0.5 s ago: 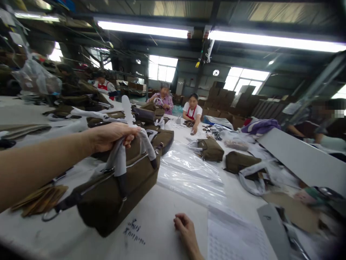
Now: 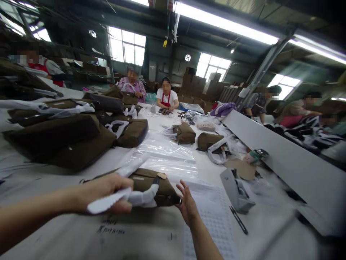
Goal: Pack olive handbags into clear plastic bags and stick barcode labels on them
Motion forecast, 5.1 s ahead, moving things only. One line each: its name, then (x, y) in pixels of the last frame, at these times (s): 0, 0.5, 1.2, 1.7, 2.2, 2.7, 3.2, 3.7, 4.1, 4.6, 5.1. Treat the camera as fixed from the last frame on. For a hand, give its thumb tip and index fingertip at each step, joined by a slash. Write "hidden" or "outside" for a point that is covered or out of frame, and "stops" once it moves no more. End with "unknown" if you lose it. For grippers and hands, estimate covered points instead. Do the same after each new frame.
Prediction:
olive handbag with wrapped handles: (142, 189) (130, 209) (138, 200) (138, 197) (137, 194) (137, 205) (138, 205) (143, 180) stops
left hand: (129, 203)/(120, 198) (117, 209)/(121, 195) unknown
right hand: (186, 186)/(180, 181) (156, 202)/(161, 187) (163, 214)/(168, 196) unknown

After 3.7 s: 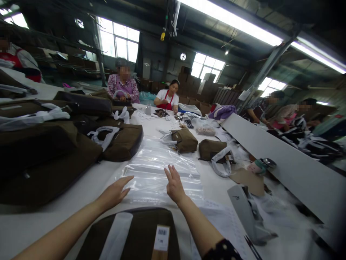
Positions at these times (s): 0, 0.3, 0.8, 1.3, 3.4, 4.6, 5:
olive handbag with wrapped handles: (132, 237) (132, 237) (132, 237) (132, 237) outside (131, 205) (138, 184)
clear plastic bag: (159, 175) (157, 175) (159, 175) (160, 176) outside (132, 176) (134, 189)
left hand: (129, 190)/(133, 179) (134, 195)/(139, 187) (135, 181)/(129, 181) (130, 186)/(128, 187) outside (29, 96)/(27, 101) unknown
right hand: (171, 184)/(165, 170) (169, 177)/(169, 177) (181, 189)/(181, 189) (184, 188)/(191, 192) outside (220, 126)/(217, 130) (238, 188)/(230, 181)

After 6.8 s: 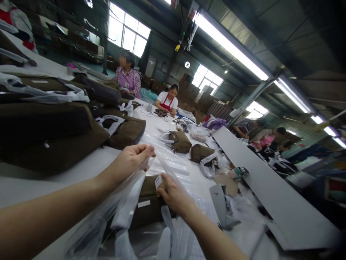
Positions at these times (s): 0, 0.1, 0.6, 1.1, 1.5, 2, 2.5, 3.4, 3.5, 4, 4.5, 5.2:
olive handbag with wrapped handles: (139, 204) (139, 202) (135, 189) (133, 189) (137, 181) (141, 179) (141, 209) (134, 199) (134, 199) (133, 204) (126, 209) (138, 206)
clear plastic bag: (138, 206) (138, 202) (134, 186) (133, 186) (137, 169) (145, 167) (144, 192) (135, 189) (135, 189) (136, 192) (128, 191) (141, 189)
left hand: (156, 147)/(153, 155) (153, 142)/(151, 150) (161, 128)/(155, 135) (163, 128)/(160, 136) (155, 117)/(150, 123) (98, 154)/(102, 145) (102, 135)/(96, 135) unknown
right hand: (161, 190)/(160, 174) (163, 197)/(161, 178) (163, 182)/(156, 178) (163, 181)/(164, 185) (195, 187)/(197, 181) (205, 154)/(206, 157) (216, 170)/(219, 173) (158, 193)/(151, 191) (155, 192)/(153, 181) (156, 182)/(151, 174) (152, 190)/(149, 179) (225, 168)/(224, 156)

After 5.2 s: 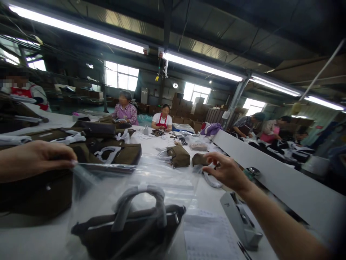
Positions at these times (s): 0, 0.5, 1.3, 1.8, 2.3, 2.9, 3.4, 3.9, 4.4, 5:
olive handbag with wrapped handles: (130, 233) (133, 229) (137, 177) (140, 225) stops
clear plastic bag: (132, 213) (137, 210) (139, 173) (137, 253) (137, 236) stops
sheet of barcode labels: (211, 235) (211, 235) (211, 235) (211, 235) (211, 235) outside (229, 259) (228, 258) (226, 259) (206, 235)
small barcode sticker: hidden hidden hidden hidden hidden hidden hidden (206, 242) (205, 244) (152, 199)
right hand: (203, 172)/(203, 161) (192, 177)/(190, 179) (195, 166)/(197, 168) outside (226, 255)/(225, 246) outside/(244, 256) (203, 246)/(203, 239) (205, 244)/(206, 242) (207, 247)/(206, 251) (151, 200)/(152, 204)

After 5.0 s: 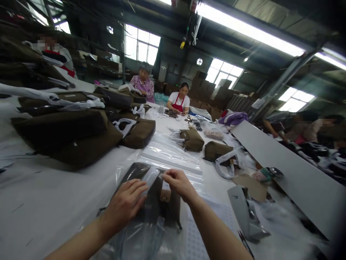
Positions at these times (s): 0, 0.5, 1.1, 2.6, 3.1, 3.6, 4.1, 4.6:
olive handbag with wrapped handles: (146, 202) (146, 202) (146, 202) hidden (155, 183) (152, 190) (148, 199) (140, 205)
clear plastic bag: (146, 211) (146, 211) (146, 211) hidden (158, 176) (158, 179) (155, 186) (150, 190)
small barcode sticker: (163, 176) (135, 165) (134, 165) hidden hidden hidden hidden hidden
left hand: (144, 199)/(150, 189) (133, 185)/(136, 177) (132, 180)/(134, 172) unknown
right hand: (161, 176)/(162, 180) (136, 167)/(137, 168) (136, 165)/(136, 168) unknown

